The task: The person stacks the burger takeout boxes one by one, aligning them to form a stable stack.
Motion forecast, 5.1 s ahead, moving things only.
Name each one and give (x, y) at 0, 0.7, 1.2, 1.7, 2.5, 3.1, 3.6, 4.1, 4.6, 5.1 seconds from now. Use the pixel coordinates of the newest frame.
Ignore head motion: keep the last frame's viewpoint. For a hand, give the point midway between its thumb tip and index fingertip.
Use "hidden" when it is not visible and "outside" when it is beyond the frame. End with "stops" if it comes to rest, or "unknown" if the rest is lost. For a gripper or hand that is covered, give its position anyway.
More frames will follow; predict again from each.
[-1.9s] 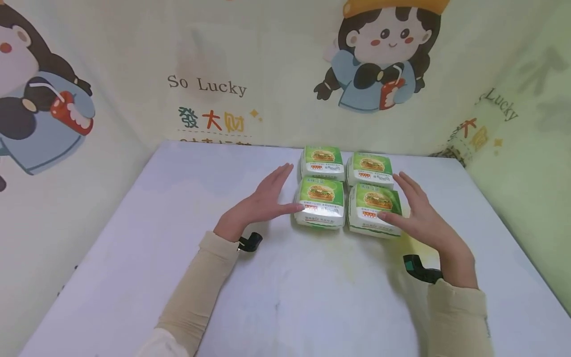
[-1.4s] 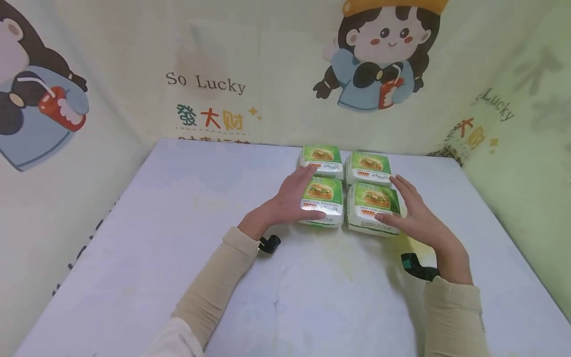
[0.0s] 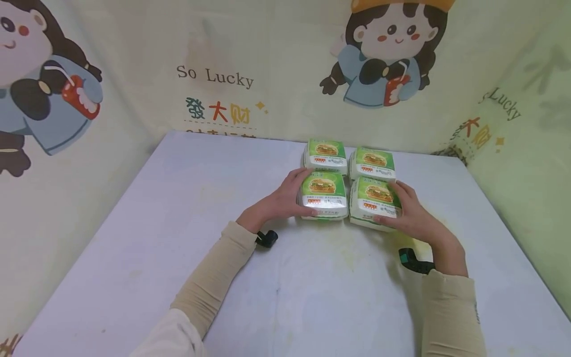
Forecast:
green and white burger box: (323, 195) (319, 198) (317, 196) (298, 194) (286, 192) (285, 196) (283, 197) stops
green and white burger box: (376, 203) (375, 204) (376, 203) (375, 203) (375, 203) (375, 204) (373, 204) (371, 203) (369, 196) (359, 187)
left hand: (315, 190) (312, 190) (309, 190) (288, 188) (276, 185) (276, 189) (273, 188) (271, 187) unknown
right hand: (384, 199) (386, 201) (387, 200) (387, 201) (385, 201) (387, 201) (384, 201) (383, 199) (383, 192) (372, 183)

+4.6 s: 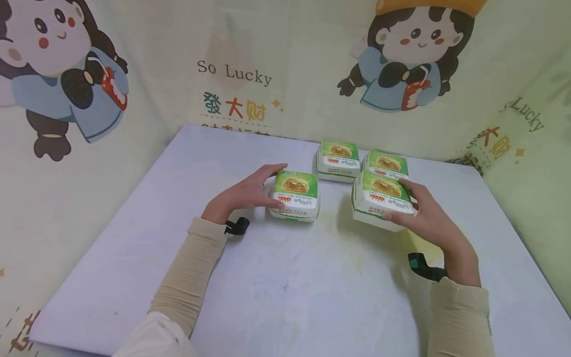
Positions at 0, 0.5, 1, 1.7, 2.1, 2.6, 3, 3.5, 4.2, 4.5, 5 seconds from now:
green and white burger box: (295, 197) (295, 197) (294, 196) (291, 198) (290, 203) (292, 208) stops
green and white burger box: (383, 200) (374, 190) (351, 183) (328, 181) (313, 179) (303, 181) stops
right hand: (398, 197) (387, 187) (362, 181) (337, 178) (322, 180) (313, 179) (312, 178) (309, 179) (314, 177) (328, 172) (373, 159)

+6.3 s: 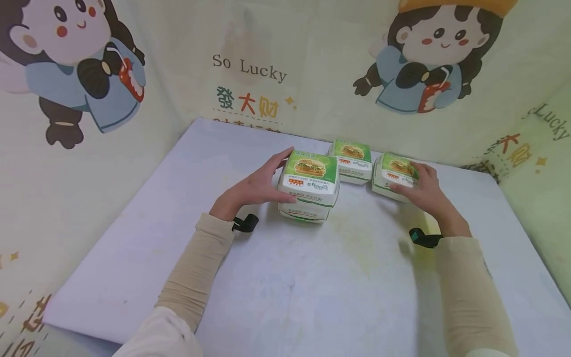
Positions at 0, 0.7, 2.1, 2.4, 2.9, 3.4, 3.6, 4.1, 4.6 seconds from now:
green and white burger box: (309, 178) (308, 179) (308, 180) (308, 180) (308, 180) (308, 180) (306, 184) (308, 189) (308, 190)
green and white burger box: (396, 177) (396, 177) (399, 168) (396, 165) (381, 159) (355, 155) (340, 158) (324, 158) (319, 157)
right hand: (405, 171) (405, 176) (414, 165) (407, 162) (395, 156) (371, 154) (358, 157) (344, 159) (339, 160)

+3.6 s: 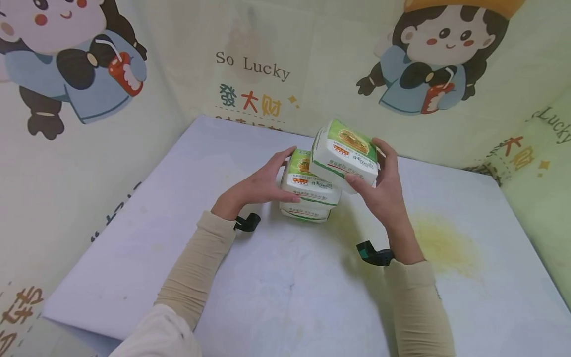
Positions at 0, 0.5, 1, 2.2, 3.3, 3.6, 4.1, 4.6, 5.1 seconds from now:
green and white burger box: (309, 182) (311, 188) (311, 189) (311, 194) stops
green and white burger box: (344, 157) (328, 156) (324, 155) stops
left hand: (297, 172) (300, 172) (303, 175) (302, 147) unknown
right hand: (362, 156) (347, 158) (343, 159) (372, 150) (375, 150) (370, 153) (362, 155) (359, 158) (358, 159)

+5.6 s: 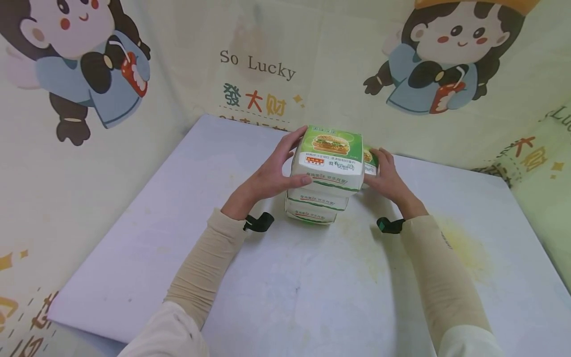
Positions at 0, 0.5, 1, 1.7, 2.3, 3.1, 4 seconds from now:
green and white burger box: (328, 160) (328, 160) (329, 160) (329, 161) (329, 161) (329, 160) (328, 172)
green and white burger box: (370, 163) (371, 164) (372, 165) (377, 157) (381, 139) (393, 115) (350, 125)

